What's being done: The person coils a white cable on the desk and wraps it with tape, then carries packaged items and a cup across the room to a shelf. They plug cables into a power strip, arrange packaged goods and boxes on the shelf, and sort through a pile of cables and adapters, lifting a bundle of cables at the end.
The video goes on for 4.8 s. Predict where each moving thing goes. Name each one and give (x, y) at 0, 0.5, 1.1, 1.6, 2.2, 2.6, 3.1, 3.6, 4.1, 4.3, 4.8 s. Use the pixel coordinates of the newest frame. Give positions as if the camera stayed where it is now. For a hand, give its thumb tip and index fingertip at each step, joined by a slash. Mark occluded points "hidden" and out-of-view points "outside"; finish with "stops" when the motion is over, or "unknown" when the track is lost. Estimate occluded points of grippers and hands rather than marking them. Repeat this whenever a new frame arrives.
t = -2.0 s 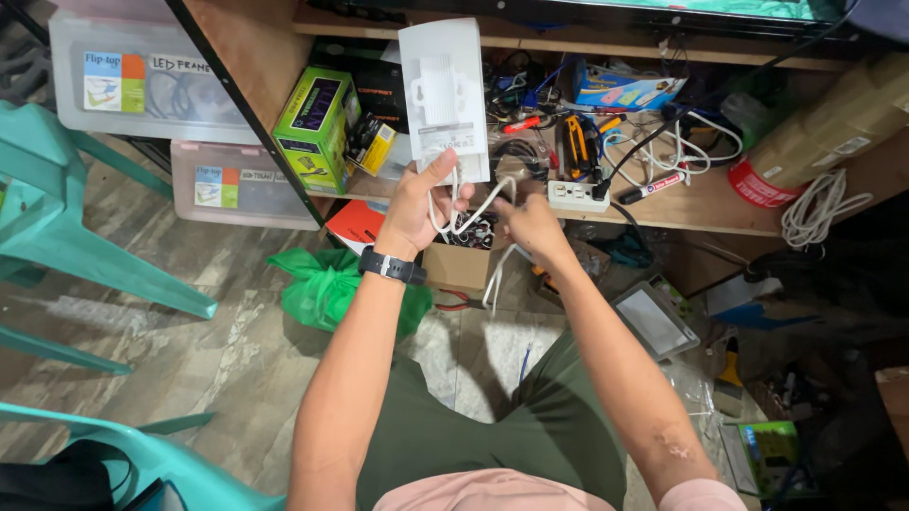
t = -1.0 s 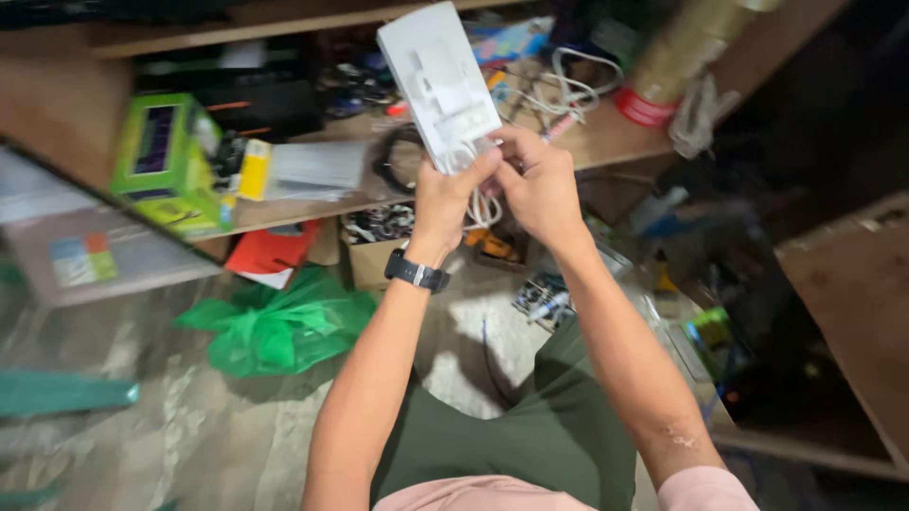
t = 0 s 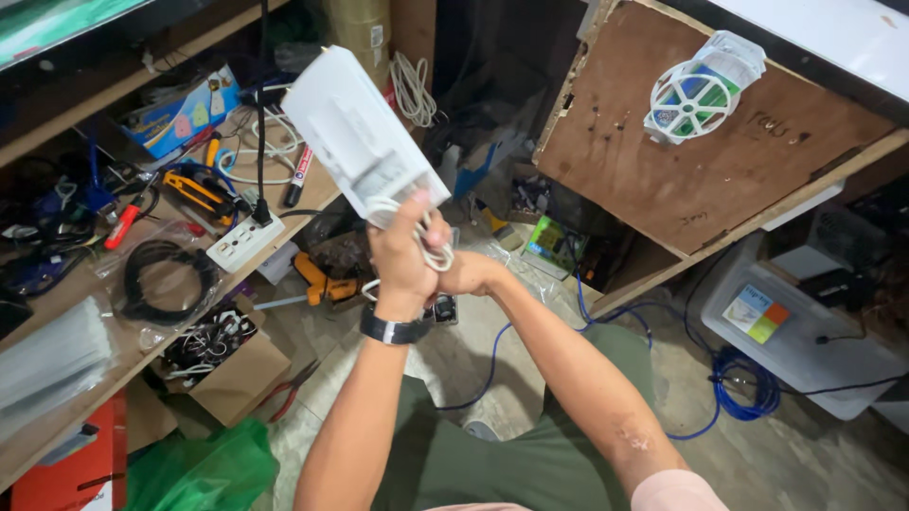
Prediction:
white wireless access point with cord: (361, 135) (472, 107) (540, 103) (495, 82) (470, 61) (464, 55) (589, 111) (622, 136) (668, 163) (731, 167) (741, 146)
brown wooden cabinet door: (696, 131) (696, 131) (696, 131) (696, 131) (696, 131) (720, 154) (736, 301) (878, 335) stops
left hand: (421, 196)/(417, 192) (484, 174)/(492, 166) (548, 174)/(546, 152) (531, 138)/(522, 135) (507, 138)/(498, 123) (496, 140)/(482, 122) (573, 182)/(569, 148) (605, 185)/(598, 147) (629, 240)/(632, 184) (670, 237)/(687, 182) (700, 186)/(701, 181)
right hand: (413, 288)/(404, 281) (454, 242)/(452, 223) (561, 166)/(556, 151) (528, 213)/(530, 202) (575, 102)/(566, 87) (559, 75)/(588, 35) (679, 220)/(676, 179) (611, 109)/(640, 123) (620, 215)/(656, 185) (690, 175)/(689, 178) (684, 180)/(726, 182)

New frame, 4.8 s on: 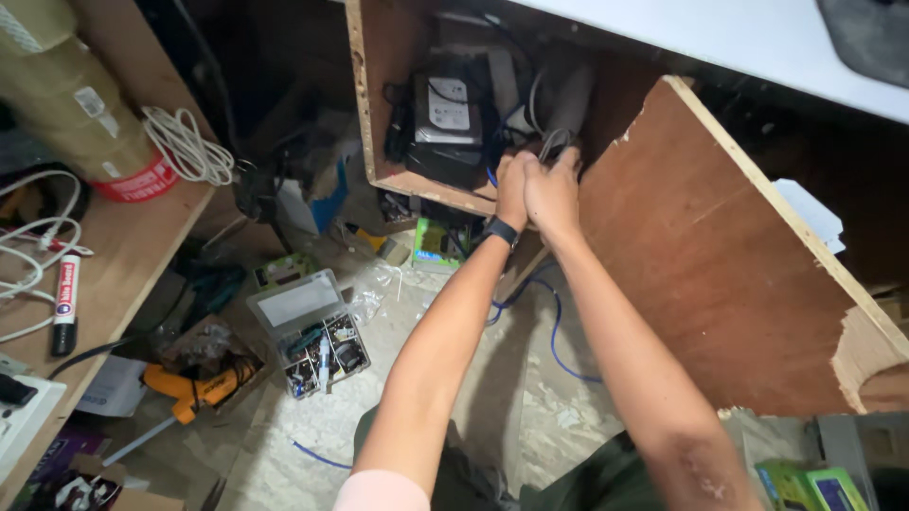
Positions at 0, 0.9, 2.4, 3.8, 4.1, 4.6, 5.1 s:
white wireless access point with cord: (565, 102) (564, 113) (513, 149) stops
loose white cable: (36, 253) (36, 253) (36, 253) (19, 167) (80, 200) (109, 259) (138, 248)
left hand: (545, 150)/(544, 144) (505, 194)/(503, 172) (149, 321)/(136, 299) (143, 330)/(88, 306) (39, 247)/(13, 234) (40, 247)/(63, 235) (101, 217)/(92, 209)
right hand: (527, 149)/(566, 138) (524, 168)/(556, 117) (189, 301)/(172, 289) (51, 161)/(43, 167) (136, 183)/(123, 195) (183, 263)/(121, 195) (198, 209)/(190, 203)

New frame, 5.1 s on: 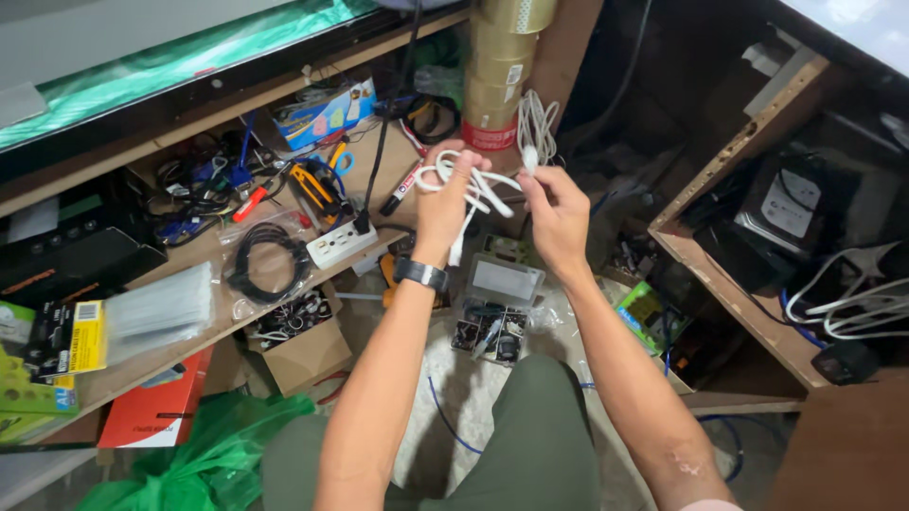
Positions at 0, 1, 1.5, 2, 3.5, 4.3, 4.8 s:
loose white cable: (466, 185) (445, 219) (445, 215) (478, 196) (166, 228) (185, 236) (167, 242)
coiled white cable: (537, 125) (537, 125) (535, 120) (521, 177) (107, 228) (122, 238) (97, 245)
left hand: (467, 154)/(463, 145) (450, 178)/(460, 199) (456, 182)/(461, 203) (495, 167)/(505, 170) (193, 199)/(143, 181) (205, 209)/(154, 184) (190, 210)/(150, 201)
right hand: (524, 181)/(521, 174) (504, 155)/(510, 146) (520, 154)/(551, 96) (536, 191)/(536, 163) outside outside outside

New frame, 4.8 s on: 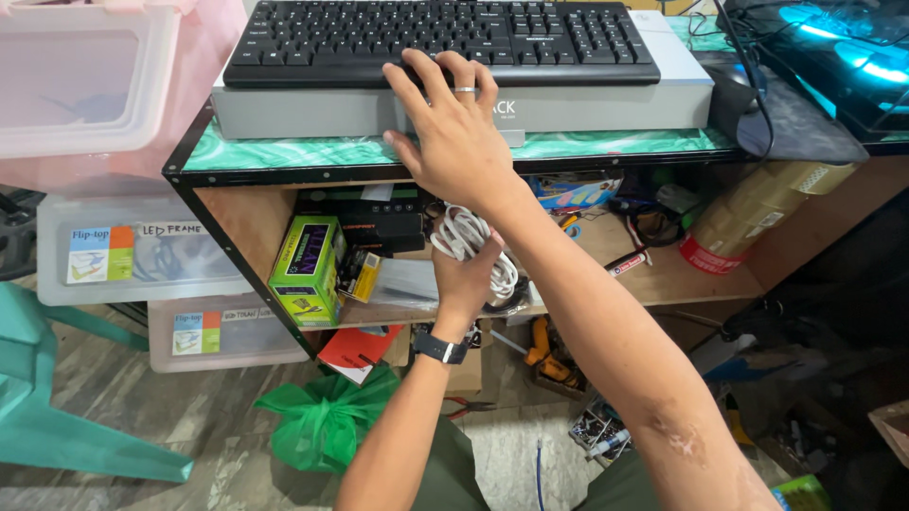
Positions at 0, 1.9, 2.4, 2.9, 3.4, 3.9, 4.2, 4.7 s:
loose white cable: (473, 247) (544, 246) (539, 275) (549, 269) (533, 279) (657, 333) (769, 377) outside
coiled white cable: (463, 234) (533, 231) (529, 263) (539, 257) (523, 267) (650, 318) (771, 362) outside
left hand: (501, 233)/(479, 217) (557, 239)/(535, 220) (553, 263)/(535, 249) (561, 263)/(552, 261) (543, 270)/(533, 268) (660, 327)/(666, 321) (785, 382)/(788, 364) outside
right hand: (392, 140)/(391, 69) (714, 87)/(738, 85) (678, 225)/(680, 216) (565, 284)/(574, 277) (566, 291)/(573, 285) (673, 350)/(641, 338) (767, 412)/(744, 394) outside

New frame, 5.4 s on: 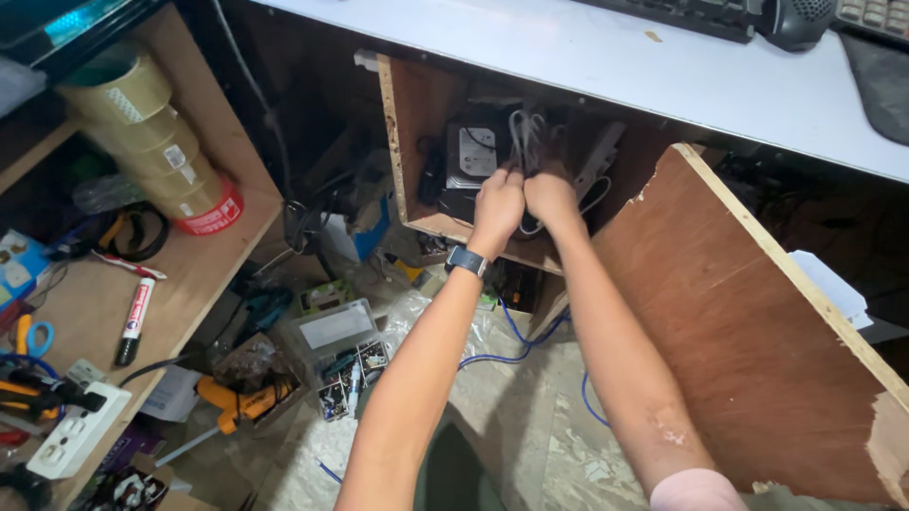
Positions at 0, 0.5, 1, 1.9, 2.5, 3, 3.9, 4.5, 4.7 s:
loose white cable: (527, 142) (507, 149) hidden hidden hidden hidden hidden hidden hidden
coiled white cable: (534, 139) (510, 144) hidden hidden hidden hidden hidden hidden hidden
whiteboard marker: (135, 319) (135, 319) (135, 319) (135, 319) (135, 319) (132, 318) (119, 294) stops
yellow and black utility knife: (21, 400) (21, 400) (21, 400) (21, 400) (21, 400) (21, 400) (21, 400) (21, 400) outside
black hand tool: (36, 357) (36, 357) (36, 357) (36, 357) (36, 357) (36, 357) (32, 360) (62, 303) (93, 310)
left hand: (515, 168)/(516, 157) (374, 216)/(361, 196) (71, 441)/(70, 429) (78, 493)/(21, 494) (31, 504)/outside (22, 481)/(5, 476) (17, 486)/(4, 479) (21, 478)/outside (20, 480)/outside
right hand: (525, 162)/(537, 120) (389, 189)/(381, 177) (99, 410)/(88, 406) outside outside/(4, 452) (156, 321)/(134, 314) (51, 374)/(48, 353) (67, 325)/(71, 309) (15, 409)/(35, 380)

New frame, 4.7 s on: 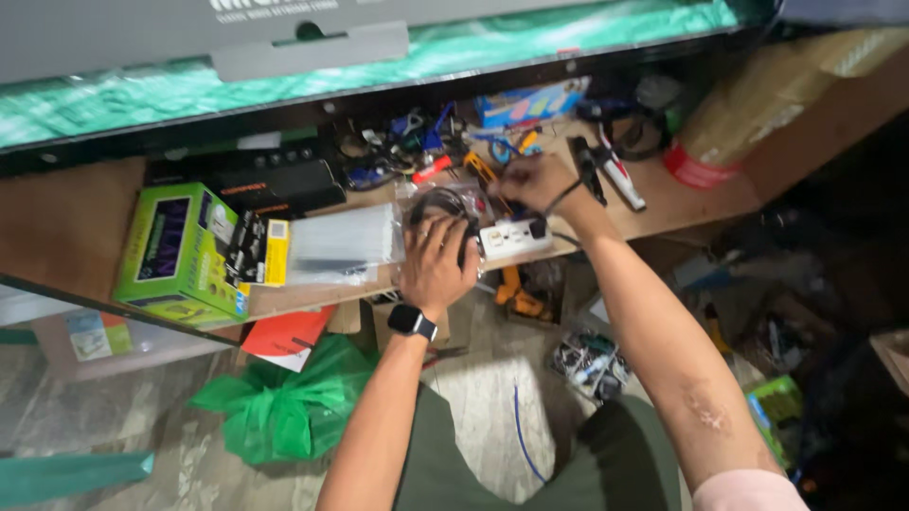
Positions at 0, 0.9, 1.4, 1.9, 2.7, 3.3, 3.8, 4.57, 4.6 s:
yellow and black utility knife: (484, 176) (585, 162) (575, 177) stops
small silvery block: (545, 205) (545, 205) (560, 209) (573, 209) (139, 157) hidden hidden hidden hidden
left hand: (471, 241)/(463, 222) (472, 241)/(464, 226) (472, 241)/(465, 226) (467, 239)/(464, 225) (157, 156)/(144, 145) (154, 137)/(116, 111) (263, 158)/(235, 117) (472, 233)/(478, 216) (472, 233)/(477, 216)
right hand: (493, 192)/(507, 183) (587, 188)/(597, 178) (556, 215)/(552, 189) (557, 219)/(575, 218) (355, 267)/(346, 256) (377, 289)/(372, 280) (445, 290)/(443, 281) (579, 208)/(587, 180) (579, 208)/(585, 179)

